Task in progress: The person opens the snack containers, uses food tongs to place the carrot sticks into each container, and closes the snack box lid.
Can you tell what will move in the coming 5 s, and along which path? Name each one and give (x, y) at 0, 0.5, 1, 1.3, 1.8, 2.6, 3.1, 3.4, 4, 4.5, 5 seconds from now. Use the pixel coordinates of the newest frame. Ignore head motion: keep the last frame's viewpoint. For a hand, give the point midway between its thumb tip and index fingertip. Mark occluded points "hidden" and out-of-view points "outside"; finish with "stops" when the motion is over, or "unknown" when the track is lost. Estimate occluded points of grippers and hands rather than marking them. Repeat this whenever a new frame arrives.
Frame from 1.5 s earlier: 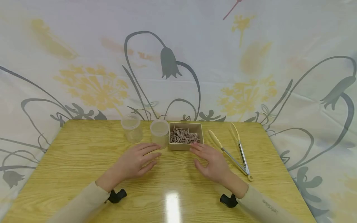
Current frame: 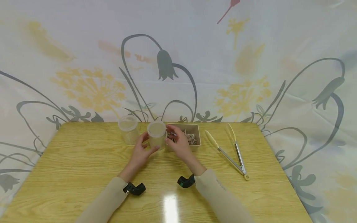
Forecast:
clear plastic jar: (157, 137) (156, 138) (154, 142) (155, 145) (158, 154) (167, 164) (167, 166) stops
clear round jar lid: (156, 129) (155, 130) (157, 135) (160, 139) (168, 150) (179, 161) (179, 162) stops
left hand: (156, 138) (155, 137) (154, 142) (155, 147) (160, 155) (170, 165) (170, 166) stops
right hand: (168, 132) (167, 133) (170, 136) (172, 141) (176, 148) (177, 154) (179, 157) (178, 158) (177, 161) (176, 156) (177, 160)

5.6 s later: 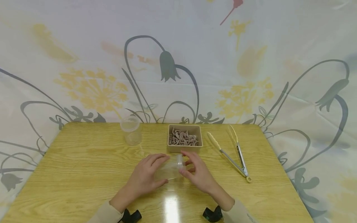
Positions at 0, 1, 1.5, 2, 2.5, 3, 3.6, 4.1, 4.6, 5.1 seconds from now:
clear plastic jar: (168, 168) (169, 168) (169, 168) (168, 168) (175, 162) (186, 161) (192, 160) stops
clear round jar lid: (181, 164) (182, 166) (181, 165) (190, 163) (201, 164) (208, 165) stops
left hand: (171, 169) (171, 169) (171, 169) (170, 167) (176, 162) (186, 161) (191, 160) (192, 159) (181, 155) (156, 146)
right hand: (181, 159) (183, 159) (183, 162) (190, 160) (199, 161) (206, 161) (205, 162) (207, 161) (212, 157) (211, 147)

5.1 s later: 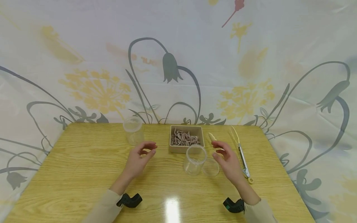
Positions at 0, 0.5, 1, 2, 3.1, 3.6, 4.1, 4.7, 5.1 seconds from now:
clear plastic jar: (134, 134) (134, 134) (134, 134) (137, 135) (148, 160) (150, 166) stops
clear round jar lid: (132, 125) (132, 125) (132, 125) (135, 126) (159, 157) (162, 163) (161, 166) stops
left hand: (158, 146) (134, 136) (131, 131) (136, 133) (152, 161) (155, 167) (153, 169) stops
right hand: (213, 147) (200, 142) (180, 142) (160, 149) (162, 154) (161, 159) (162, 161) (161, 166) (163, 160)

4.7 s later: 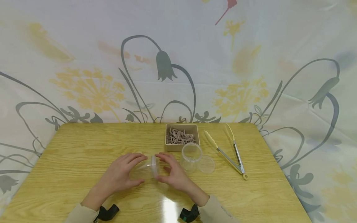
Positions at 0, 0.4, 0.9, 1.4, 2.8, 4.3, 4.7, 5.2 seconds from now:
clear plastic jar: (143, 168) (144, 168) (144, 169) (143, 170) (133, 158) (145, 160) stops
clear round jar lid: (155, 167) (156, 166) (156, 166) (156, 166) (162, 163) (163, 167) (168, 168) (168, 168)
left hand: (148, 168) (150, 169) (150, 169) (149, 169) (135, 155) (147, 158) stops
right hand: (157, 165) (158, 158) (158, 161) (157, 164) (162, 160) (162, 164) (163, 157) (177, 144)

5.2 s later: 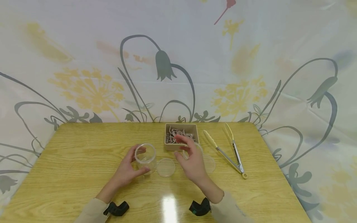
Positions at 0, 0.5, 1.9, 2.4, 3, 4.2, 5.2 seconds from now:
metal tongs with yellow tips: (229, 153) (229, 153) (228, 149) (227, 149) (227, 149) (228, 145) (219, 136)
right hand: (177, 144) (208, 130) (224, 139) (225, 139) (224, 140) (226, 140) (212, 134)

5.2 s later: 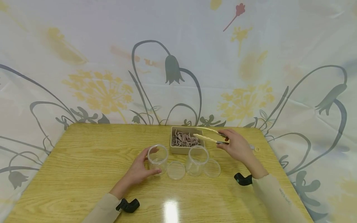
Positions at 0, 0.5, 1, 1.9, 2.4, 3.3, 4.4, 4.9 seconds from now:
metal tongs with yellow tips: (226, 140) (218, 137) (212, 134) (212, 135) (214, 134) (213, 133) (218, 126) (213, 125)
bunch of purplish snack sticks: hidden hidden hidden (182, 137) (183, 136) (182, 137) (183, 129) (177, 129)
right hand: (218, 138) (210, 137) (204, 136) (204, 137) (205, 136) (204, 136) (209, 129) (204, 128)

